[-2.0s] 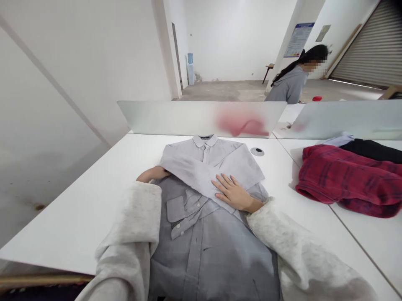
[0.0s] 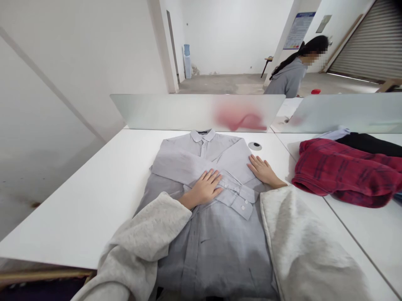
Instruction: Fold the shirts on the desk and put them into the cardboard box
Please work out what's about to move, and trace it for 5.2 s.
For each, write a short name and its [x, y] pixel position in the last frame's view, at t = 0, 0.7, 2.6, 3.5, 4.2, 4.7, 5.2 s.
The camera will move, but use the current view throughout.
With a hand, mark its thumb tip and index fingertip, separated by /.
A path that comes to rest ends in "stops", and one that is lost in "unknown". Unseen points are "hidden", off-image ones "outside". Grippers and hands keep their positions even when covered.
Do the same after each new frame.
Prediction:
light grey button-up shirt: [206, 207] [203, 205] [202, 214] [202, 221] [212, 282] [212, 230] [208, 184]
left hand: [221, 190]/[222, 177] [173, 236]/[170, 212] unknown
right hand: [249, 165]/[248, 157] [248, 165]/[248, 156] [318, 300]/[297, 279] [301, 294]/[285, 279] outside unknown

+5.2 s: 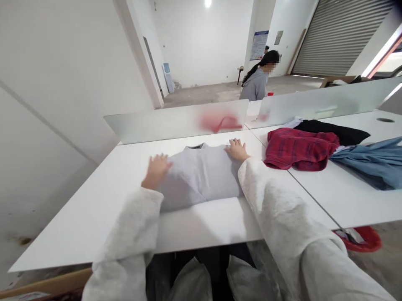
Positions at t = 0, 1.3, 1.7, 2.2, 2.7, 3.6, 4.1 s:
light grey button-up shirt: [200, 177] [201, 176] [200, 175] [200, 175] [201, 176] [201, 177] [203, 186]
left hand: [175, 160]/[171, 152] [177, 197]/[173, 185] [175, 213]/[181, 197] [189, 209]/[186, 191] [150, 213]/[162, 199] [141, 217]/[155, 200] [143, 233]/[157, 209]
right hand: [226, 147]/[230, 141] [233, 184]/[230, 172] [239, 198]/[230, 183] [246, 190]/[233, 178] [258, 190]/[238, 179] [266, 183]/[247, 176] [271, 196]/[251, 188]

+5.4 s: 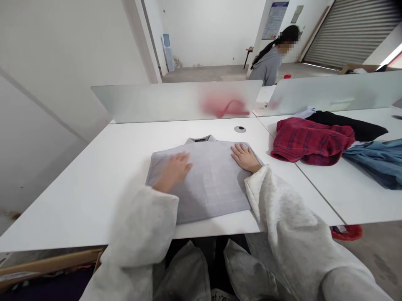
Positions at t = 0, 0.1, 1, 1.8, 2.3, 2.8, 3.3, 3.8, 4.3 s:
light grey button-up shirt: [204, 180] [202, 180] [200, 181] [200, 182] [193, 181] [167, 188] [171, 185] [169, 189] [166, 188]
left hand: [190, 167]/[189, 157] [211, 164]/[212, 157] [253, 213]/[249, 193] [272, 173]/[277, 169] [252, 156]/[259, 161] unknown
right hand: [232, 156]/[231, 148] [233, 155]/[231, 148] [250, 165]/[246, 155] [254, 172]/[254, 164] [256, 153]/[241, 153] [153, 194]/[151, 179] [161, 203]/[157, 188] [170, 171]/[165, 165] [156, 170]/[152, 161]

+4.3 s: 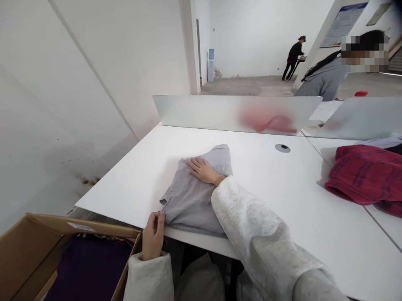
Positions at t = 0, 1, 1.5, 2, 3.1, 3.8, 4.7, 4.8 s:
light grey button-up shirt: [198, 191] [211, 185] [215, 183] [225, 181] stops
left hand: [164, 213]/[164, 220] [198, 172]/[195, 165] [191, 164]/[190, 160] [194, 168]/[194, 165] [204, 206]/[218, 194] [205, 196]/[216, 194] [209, 199]/[221, 192] [211, 205]/[221, 192]
right hand: [191, 172]/[189, 162] [247, 208]/[233, 198] [258, 195]/[243, 183] [267, 186]/[258, 172] [233, 217]/[219, 210] [234, 211]/[222, 202] [234, 221]/[220, 211] [234, 223]/[221, 211]

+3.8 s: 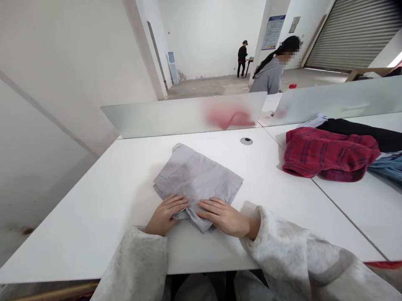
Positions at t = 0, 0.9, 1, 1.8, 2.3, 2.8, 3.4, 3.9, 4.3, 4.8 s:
light grey button-up shirt: [198, 184] [198, 185] [198, 185] [200, 187] [201, 185] [204, 186] [201, 190] [206, 188] [202, 188] [206, 205]
left hand: [178, 211]/[190, 205] [184, 213]/[195, 201] [186, 220]/[195, 202] [173, 180]/[169, 169] [174, 179]/[170, 171] [198, 187]/[197, 174] [199, 185]/[197, 174] [172, 175]/[169, 169] [180, 179]/[179, 171] [189, 217]/[193, 212]
right hand: [210, 219]/[196, 213] [211, 230]/[196, 223] [212, 233]/[197, 224] [207, 214]/[199, 203] [232, 178]/[228, 169] [216, 192]/[209, 180] [186, 166]/[181, 162] [214, 175]/[210, 166] [229, 182]/[226, 178] [241, 204]/[235, 191]

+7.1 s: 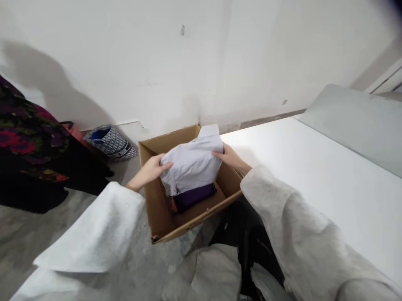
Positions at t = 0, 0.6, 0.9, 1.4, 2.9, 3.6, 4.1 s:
light grey button-up shirt: [193, 163] [193, 178] [190, 181] [190, 182] hidden hidden hidden
left hand: [175, 163]/[173, 159] [176, 171]/[175, 168] [168, 168]/[166, 157] [170, 169]/[169, 157] unknown
right hand: [211, 152]/[211, 141] [205, 158]/[201, 147] [202, 164]/[200, 151] [204, 171]/[202, 160] [367, 246]/[350, 236] unknown

